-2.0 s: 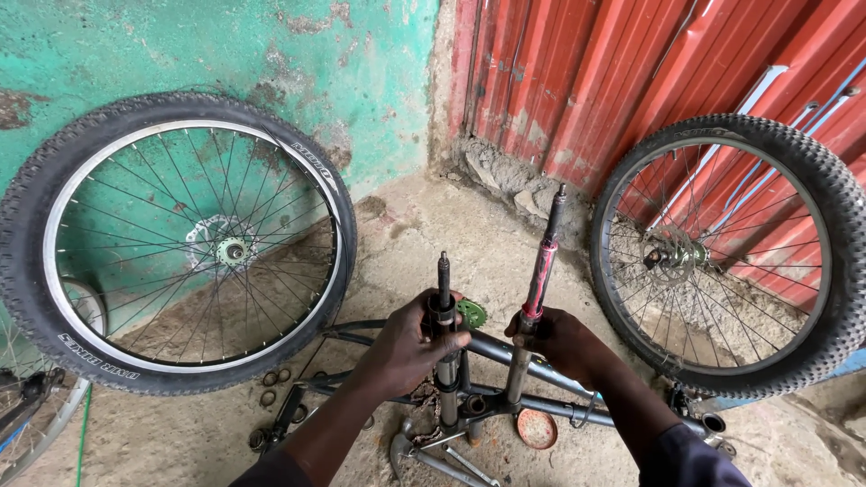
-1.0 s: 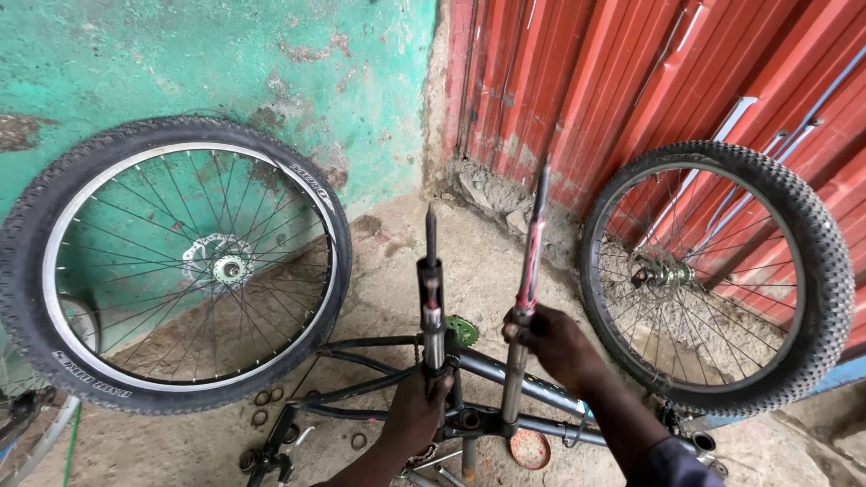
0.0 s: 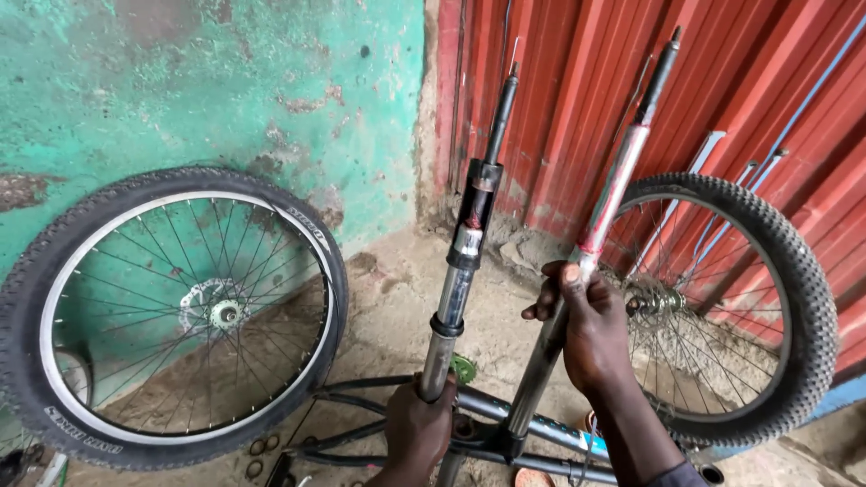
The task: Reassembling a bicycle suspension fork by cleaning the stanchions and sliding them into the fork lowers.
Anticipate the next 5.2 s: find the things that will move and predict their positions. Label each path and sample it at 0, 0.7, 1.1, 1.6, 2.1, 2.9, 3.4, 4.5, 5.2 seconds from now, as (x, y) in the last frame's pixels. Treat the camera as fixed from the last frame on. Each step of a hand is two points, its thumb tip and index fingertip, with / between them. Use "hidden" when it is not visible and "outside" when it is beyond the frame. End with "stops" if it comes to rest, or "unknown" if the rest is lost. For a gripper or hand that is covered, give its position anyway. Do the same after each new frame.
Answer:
silver fork stanchion assembly: (555, 325) (547, 291) (551, 287) (551, 292) (529, 295) (485, 271) (478, 272) (491, 295) (510, 342)
left hand: (451, 380)/(445, 406) (445, 389)/(443, 403) (447, 394)/(444, 414) (450, 401)/(446, 423) (439, 403)/(442, 419) (419, 385)/(419, 396) (425, 350)/(423, 371) (428, 371)/(429, 383) (461, 420)/(453, 440)
right hand: (562, 271)/(547, 275) (424, 339)/(437, 311) (428, 334)/(431, 326) (423, 333)/(433, 339) (420, 347)/(453, 308) (484, 324)/(467, 354) (457, 343)/(466, 371) (503, 318)/(478, 354) (461, 326)/(445, 310)

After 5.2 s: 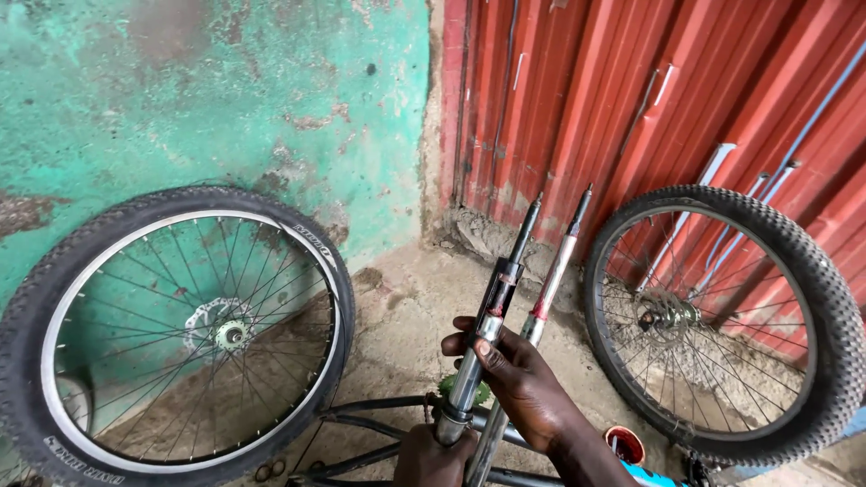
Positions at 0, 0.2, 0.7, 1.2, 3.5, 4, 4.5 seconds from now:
silver fork stanchion assembly: (521, 358) (526, 356) (524, 358) (523, 365) (549, 376) (542, 382) (539, 382)
right hand: (474, 345)/(456, 327) (471, 351)/(458, 338) (455, 362)/(455, 344) (512, 327)/(500, 314) (538, 324)/(511, 313) (554, 308)/(508, 311) (553, 312)/(513, 310)

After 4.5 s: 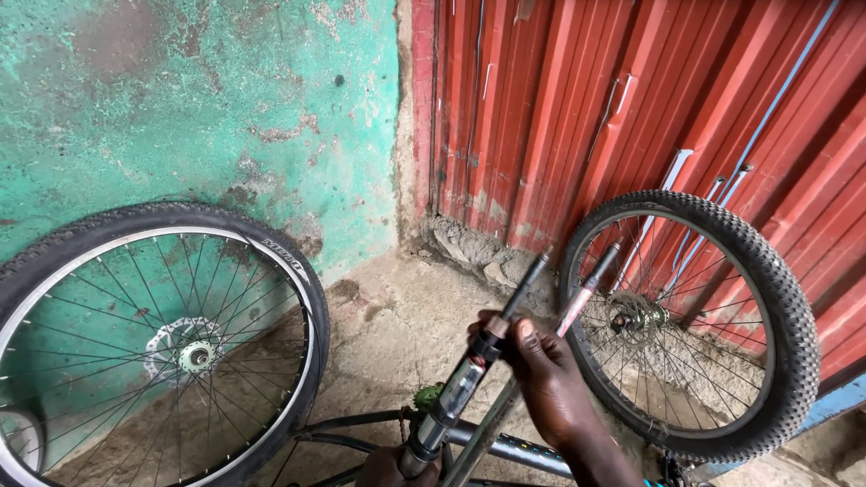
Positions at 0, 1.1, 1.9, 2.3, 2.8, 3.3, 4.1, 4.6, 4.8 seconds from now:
silver fork stanchion assembly: (511, 392) (427, 354) (477, 406) (459, 407) (451, 416) (452, 410) (342, 445) outside outside
left hand: (433, 469)/(432, 464) (413, 405)/(401, 430) (417, 463)/(408, 464) (401, 466)/(399, 464) (396, 464)/(381, 462) (403, 469)/(380, 471) outside outside outside
right hand: (518, 323)/(480, 321) (437, 450)/(437, 455) outside outside outside outside outside outside outside

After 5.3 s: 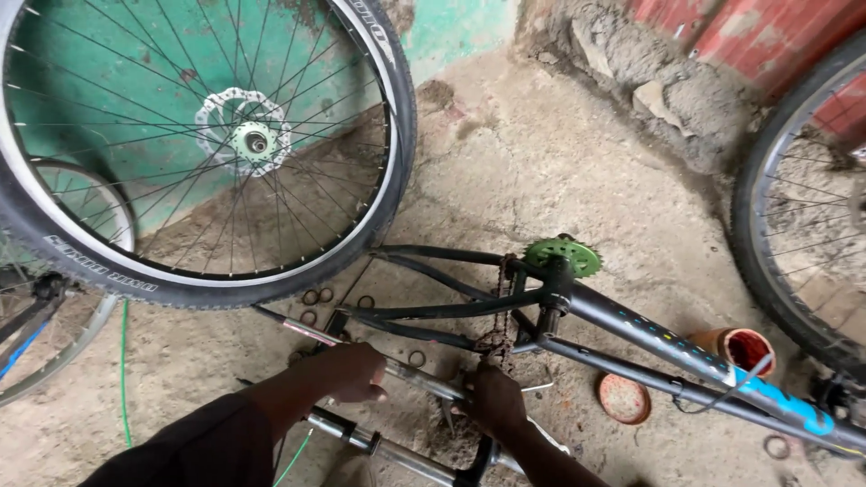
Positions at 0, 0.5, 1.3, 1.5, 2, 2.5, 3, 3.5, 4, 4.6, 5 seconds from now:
silver fork stanchion assembly: (392, 368) (429, 373) stops
pink cleaning rag: hidden hidden outside outside outside outside (763, 296) (657, 344) (610, 396) outside outside
left hand: (378, 399)/(369, 385) (555, 424)/(535, 403) outside outside outside (685, 295)/(702, 301) (663, 317)/(644, 295) (547, 361)/(556, 359) (516, 367)/(575, 405) outside (478, 404)/(476, 406)
right hand: (458, 404)/(464, 392) (581, 451)/(584, 431) outside outside (819, 478)/(801, 476) (724, 389)/(695, 348) (699, 367)/(624, 349) (576, 432)/(565, 383) (577, 414)/(592, 366) (645, 482)/(631, 455) (491, 422)/(492, 423)

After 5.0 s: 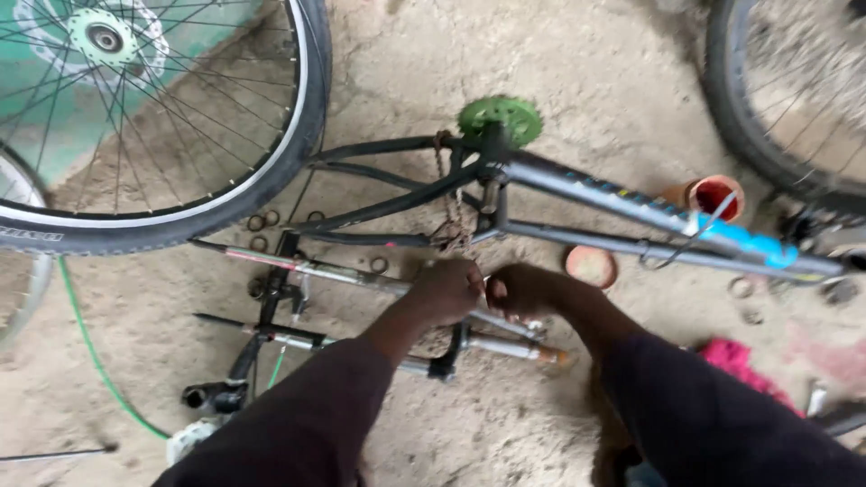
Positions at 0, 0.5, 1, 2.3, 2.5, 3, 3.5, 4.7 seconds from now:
black fork lowers: hidden outside (451, 479) hidden outside hidden outside (666, 9)
left hand: (479, 294)/(476, 296) (440, 478)/(442, 456) (437, 441)/(440, 449) unknown
right hand: (493, 308)/(494, 309) (457, 476)/(460, 446) (470, 443)/(469, 442) unknown

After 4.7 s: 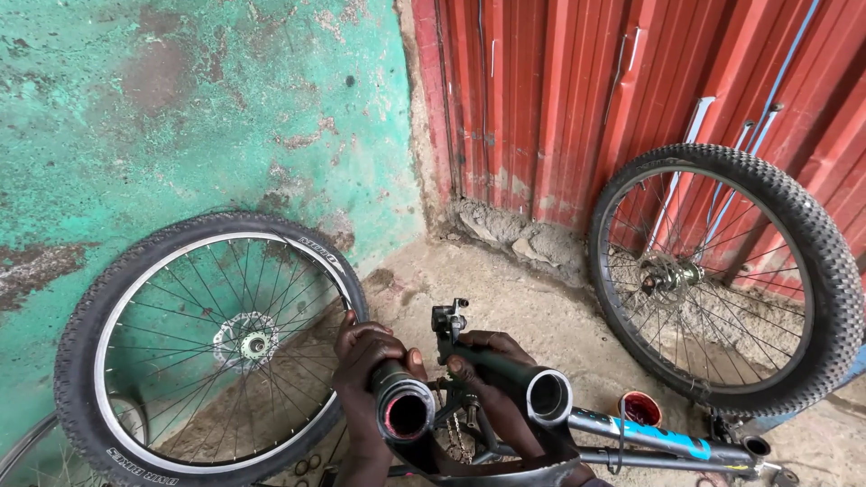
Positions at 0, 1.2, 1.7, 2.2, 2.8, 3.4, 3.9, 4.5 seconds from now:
black fork lowers: (470, 406) (430, 388) (442, 350) (441, 330) (452, 351) (522, 320) (510, 335) (450, 307)
left hand: (421, 355)/(407, 366) (384, 355)/(385, 353) (417, 350)/(398, 343) (443, 355)/(435, 348) (432, 358)/(432, 362) (379, 332)/(389, 332) (464, 381)/(453, 370) (437, 341)/(431, 366)
right hand: (451, 369)/(459, 344) (444, 397)/(446, 372) (424, 397)/(449, 380) (441, 423)/(438, 386) (470, 359)/(491, 369) (549, 317)/(550, 326) (530, 343)/(537, 340) (483, 364)/(495, 373)

